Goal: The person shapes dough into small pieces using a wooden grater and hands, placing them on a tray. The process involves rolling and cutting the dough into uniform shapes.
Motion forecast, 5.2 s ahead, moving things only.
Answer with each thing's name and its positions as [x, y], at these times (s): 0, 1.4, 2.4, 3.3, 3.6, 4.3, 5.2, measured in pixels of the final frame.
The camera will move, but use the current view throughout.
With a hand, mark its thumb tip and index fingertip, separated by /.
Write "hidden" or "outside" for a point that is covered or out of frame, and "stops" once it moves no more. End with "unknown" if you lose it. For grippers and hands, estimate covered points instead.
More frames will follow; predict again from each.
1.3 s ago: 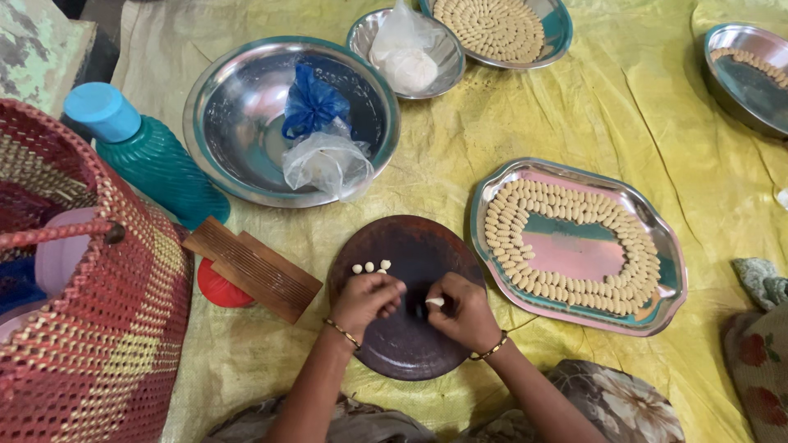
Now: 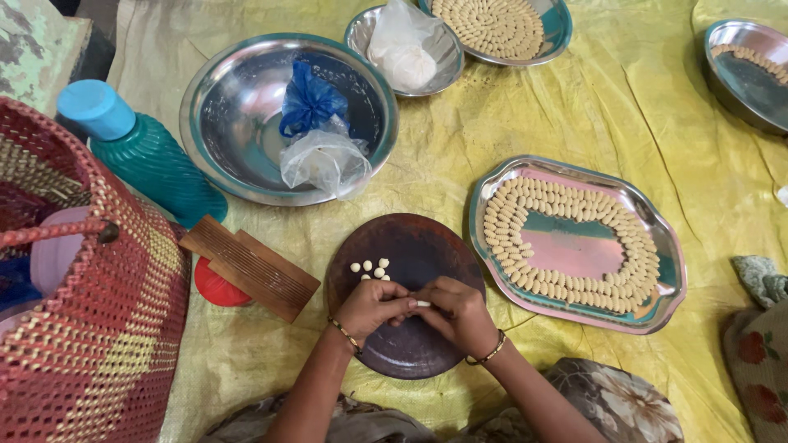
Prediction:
small pale dough lump: [421, 304] [416, 297] [403, 272] [390, 290] hidden hidden hidden
left hand: [414, 303]/[416, 306] [409, 290]/[416, 287] [396, 277]/[403, 272] [384, 266]/[414, 258] [377, 290]/[426, 266] [378, 295]/[423, 261] [418, 304]/[424, 304]
right hand: [418, 309]/[414, 296] [415, 305]/[411, 288] [454, 277]/[452, 266] [453, 265]/[464, 247] [384, 356]/[381, 291] [389, 330]/[393, 271] [428, 317]/[422, 302]

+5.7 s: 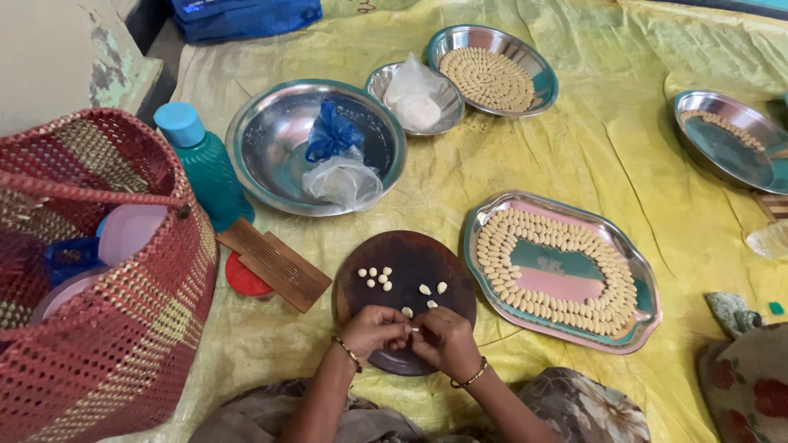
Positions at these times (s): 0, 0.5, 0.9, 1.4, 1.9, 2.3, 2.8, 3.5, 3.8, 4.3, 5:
small pale dough lump: [412, 329] [383, 296] [371, 296] [371, 299] hidden hidden hidden hidden hidden hidden hidden
left hand: [413, 326]/[415, 327] [393, 297]/[388, 293] [374, 279]/[373, 302] [379, 297]/[365, 293] [383, 279]/[381, 278] [408, 305]/[413, 303] [418, 320]/[420, 325] [395, 292]/[389, 292] [367, 271]/[367, 295] [366, 306]/[366, 295] [375, 283]/[373, 285]
right hand: [415, 335]/[417, 326] [424, 328]/[425, 324] [415, 314]/[422, 314] [387, 280]/[386, 272] [389, 286]/[393, 277] [409, 313]/[409, 305] [421, 330]/[417, 315] [425, 328]/[428, 322] [424, 320]/[436, 320] [399, 297]/[403, 289] [391, 298]/[400, 296]

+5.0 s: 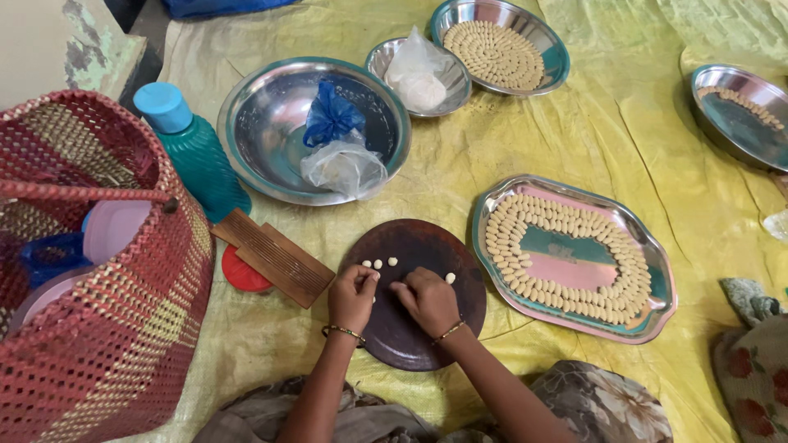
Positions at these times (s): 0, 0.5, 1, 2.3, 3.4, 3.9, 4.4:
small flattened dough piece: [449, 278] [450, 279] [439, 286] [423, 319] [388, 286] hidden hidden
left hand: [378, 273]/[377, 274] [390, 274]/[388, 272] [409, 293]/[412, 290] [421, 321]/[422, 321] [388, 270]/[393, 291] [396, 287]/[388, 279] [388, 275]/[406, 275]
right hand: [396, 288]/[405, 286] [456, 279]/[453, 271] [441, 291]/[441, 282] [429, 327]/[430, 318] [437, 302]/[439, 300] [412, 315]/[414, 302] [415, 299]/[418, 293]

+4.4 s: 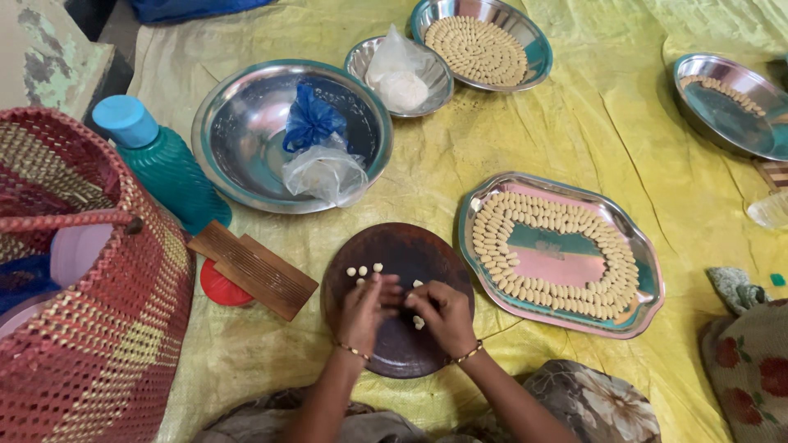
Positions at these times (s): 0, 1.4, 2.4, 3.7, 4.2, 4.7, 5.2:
small flattened dough piece: [417, 283] [417, 283] [417, 283] [399, 299] [385, 283] hidden hidden
left hand: [376, 279]/[395, 278] [417, 303]/[427, 307] [371, 294]/[371, 279] [400, 302]/[403, 299] [389, 283]/[392, 282] [383, 300]/[395, 283] [414, 303]/[420, 299]
right hand: [404, 303]/[407, 297] [441, 289]/[435, 276] [436, 290]/[436, 282] [423, 318]/[424, 311] [431, 305]/[438, 302] [428, 309]/[433, 297] [416, 310]/[416, 299]

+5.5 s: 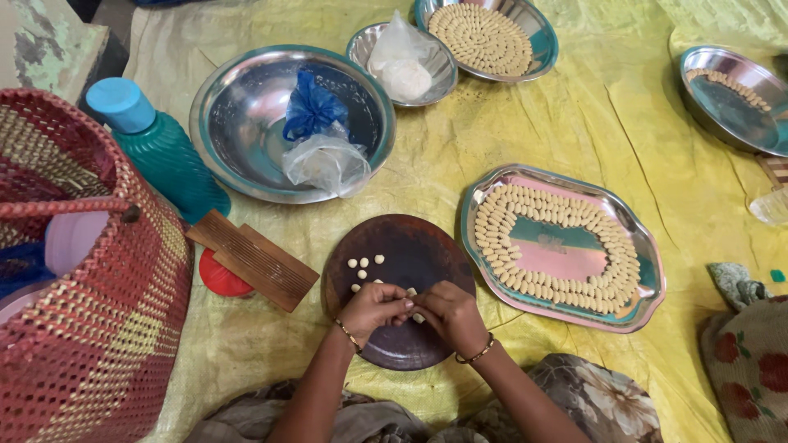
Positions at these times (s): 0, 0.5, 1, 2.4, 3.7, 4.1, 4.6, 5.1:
small round dough ball: hidden hidden hidden hidden hidden hidden [390, 311] [383, 284]
left hand: [411, 302]/[414, 306] [391, 284]/[393, 280] [389, 279]/[389, 281] [358, 316]/[402, 272] [386, 295]/[444, 283] [357, 280]/[424, 271] [337, 267]/[397, 248] [304, 251]/[330, 232]
right hand: [415, 306]/[415, 297] [428, 310]/[429, 306] [420, 318]/[421, 313] [381, 282]/[418, 253] [357, 365]/[360, 297] [410, 319]/[409, 262] [394, 315]/[393, 300] [395, 275]/[396, 267]

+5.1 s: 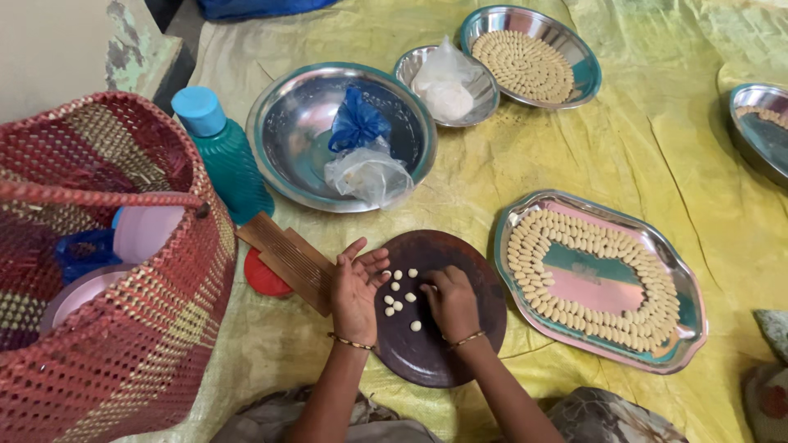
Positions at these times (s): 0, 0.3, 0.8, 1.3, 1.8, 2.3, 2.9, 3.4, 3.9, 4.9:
small round dough ball: hidden hidden hidden hidden hidden [406, 295] [418, 295] hidden hidden [405, 311]
left hand: [340, 257]/[364, 241] [346, 258]/[367, 244] [376, 272]/[423, 255] [373, 277]/[447, 267] [407, 278]/[411, 276] [395, 289]/[391, 281] [386, 270]/[424, 266] [383, 284]/[429, 266] [397, 284]/[455, 276] [355, 268]/[415, 248]
right hand: [422, 289]/[424, 281] [388, 296]/[393, 292] [380, 296]/[382, 260] [357, 330]/[364, 268] [430, 278]/[429, 261] [410, 300]/[407, 290] [422, 268]/[425, 239] [390, 288]/[410, 247] [366, 340]/[374, 278] [401, 319]/[407, 302]

